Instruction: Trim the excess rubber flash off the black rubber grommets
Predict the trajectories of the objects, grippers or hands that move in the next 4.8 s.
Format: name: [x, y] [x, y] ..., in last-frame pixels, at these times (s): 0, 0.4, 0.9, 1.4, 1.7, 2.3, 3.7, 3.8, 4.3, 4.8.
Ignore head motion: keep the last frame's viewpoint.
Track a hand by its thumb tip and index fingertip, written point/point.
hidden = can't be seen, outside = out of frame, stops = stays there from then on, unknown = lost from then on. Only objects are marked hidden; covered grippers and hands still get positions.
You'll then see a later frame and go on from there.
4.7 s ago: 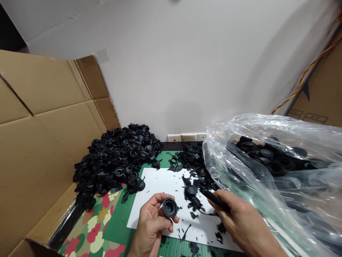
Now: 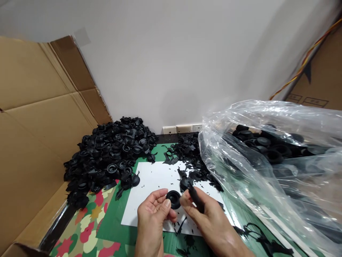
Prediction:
black ribbed rubber grommet: [173, 199] [179, 207] [177, 206] [177, 205] [177, 207] [178, 203] [170, 196] [170, 196] [171, 191] [167, 189]
black-handled trimming tweezers: [196, 198] [190, 197] [192, 204] [183, 214] [176, 222] [199, 199] [186, 192] [183, 194] [177, 200] [189, 183]
left hand: [173, 198]/[169, 192] [179, 196]/[176, 196] [177, 195]/[172, 193] [178, 201]/[173, 193] [180, 198]/[174, 193] [177, 195]/[175, 193] [169, 189]/[168, 183] [169, 191]/[168, 183] [171, 193]/[169, 183] [164, 184]/[164, 185]
right hand: [184, 199]/[186, 207] [185, 201]/[188, 207] [183, 203]/[187, 218] [193, 214]/[183, 216] [190, 211]/[183, 216] [185, 200]/[186, 205] [176, 192]/[178, 205] [177, 193]/[179, 206] [180, 197]/[178, 200] [176, 182]/[182, 194]

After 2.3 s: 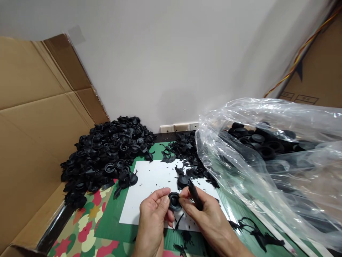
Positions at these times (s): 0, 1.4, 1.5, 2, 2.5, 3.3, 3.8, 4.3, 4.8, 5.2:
black ribbed rubber grommet: [174, 201] [167, 193] [167, 193] [168, 189] [164, 187] [166, 188] [166, 191] [167, 194] [168, 193] [171, 191]
black-handled trimming tweezers: [195, 196] [182, 189] [180, 192] [174, 197] [186, 181] [183, 181] [182, 183] [182, 183] [183, 184] [188, 181]
left hand: [173, 193]/[172, 190] [166, 187]/[165, 182] [166, 189]/[165, 181] [167, 190]/[166, 181] [161, 182]/[161, 183] [163, 183]/[164, 185] [166, 186]/[167, 182] [168, 195]/[169, 185] [169, 192]/[169, 184] [174, 190]/[169, 180]
right hand: [181, 197]/[182, 202] [172, 189]/[175, 202] [173, 191]/[176, 203] [176, 195]/[175, 197] [173, 180]/[179, 192] [171, 185]/[177, 194] [171, 186]/[175, 193] [174, 188]/[175, 193] [175, 188]/[177, 193] [175, 184]/[178, 191]

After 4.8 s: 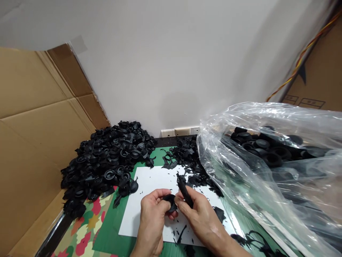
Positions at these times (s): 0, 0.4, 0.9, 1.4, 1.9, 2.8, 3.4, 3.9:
black ribbed rubber grommet: [170, 203] [173, 201] [172, 203] [171, 201] [169, 201] [170, 202] [161, 201] [162, 200]
black-handled trimming tweezers: [185, 193] [191, 190] [185, 192] [190, 188] [183, 195] [178, 201] [197, 187] [194, 190]
left hand: [171, 202]/[171, 192] [176, 201]/[171, 189] [173, 199]/[171, 195] [171, 197]/[168, 195] [171, 197]/[168, 193] [172, 200]/[167, 194] [162, 197]/[159, 195] [162, 195]/[161, 195]
right hand: [177, 198]/[179, 203] [178, 193]/[180, 201] [177, 200]/[177, 201] [177, 196]/[177, 196] [176, 199]/[176, 209] [180, 206]/[181, 205] [184, 187]/[189, 199] [179, 192]/[179, 198]

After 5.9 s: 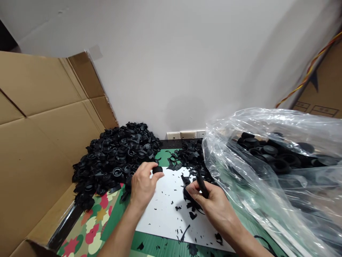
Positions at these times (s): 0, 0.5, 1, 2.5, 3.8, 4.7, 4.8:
black ribbed rubber grommet: [157, 171] [161, 171] [174, 198] [169, 209] [172, 211] [173, 213] [173, 214]
black-handled trimming tweezers: [202, 185] [200, 189] [192, 198] [187, 199] [212, 199] [210, 207] [212, 218]
left hand: [160, 175]/[162, 169] [164, 176]/[166, 171] [178, 206]/[173, 191] [170, 207]/[168, 204] [174, 213]/[173, 206] [176, 215]/[175, 210] [176, 215]/[176, 212]
right hand: [189, 188]/[192, 196] [187, 192]/[192, 201] [176, 197]/[176, 199] [172, 200]/[180, 215] [184, 198]/[186, 201] [179, 207]/[180, 213] [181, 209]/[180, 215]

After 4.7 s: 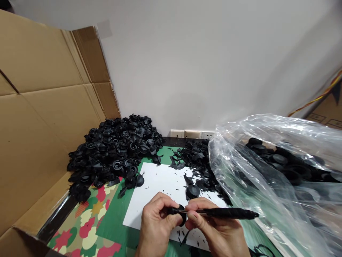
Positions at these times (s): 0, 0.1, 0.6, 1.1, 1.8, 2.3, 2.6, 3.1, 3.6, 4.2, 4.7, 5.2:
black ribbed rubber grommet: [179, 214] [179, 215] [179, 215] [180, 214] [178, 214] [179, 214] [178, 215] [179, 216] [177, 213] [174, 205] [180, 206] [181, 213]
black-handled trimming tweezers: [224, 213] [227, 226] [227, 209] [226, 214] [228, 209] [224, 212] [224, 215] [224, 219] [223, 209] [221, 199] [211, 211] [212, 208]
left hand: [181, 216]/[182, 212] [182, 217]/[182, 214] [181, 217]/[182, 211] [182, 216]/[183, 211] [180, 216]/[180, 211] [180, 218]/[183, 214] [182, 219]/[184, 214] [182, 217]/[184, 216] [179, 216]/[180, 209] [181, 208]/[176, 200] [171, 192]/[176, 206] [190, 222]/[189, 205]
right hand: [189, 210]/[187, 215] [191, 212]/[188, 218] [197, 206]/[193, 206] [193, 211]/[191, 211] [198, 205]/[195, 205] [194, 211]/[190, 208] [194, 212]/[190, 210] [191, 212]/[187, 216] unknown

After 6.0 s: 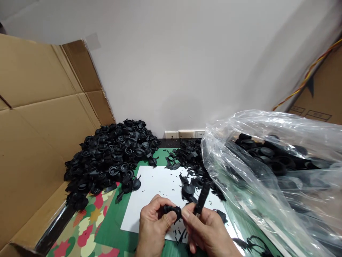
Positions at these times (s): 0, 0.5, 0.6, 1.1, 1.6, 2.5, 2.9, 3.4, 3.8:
black-handled trimming tweezers: [201, 201] [223, 213] [221, 212] [210, 210] [218, 205] [219, 211] [215, 210] [215, 202] [219, 202]
right hand: [184, 204]/[186, 218] [190, 209]/[188, 206] [187, 208]/[187, 209] [190, 214]/[190, 237] [193, 200]/[189, 204] [187, 207]/[185, 208] [184, 205]/[183, 205] [194, 199]/[188, 211] [191, 198]/[188, 201]

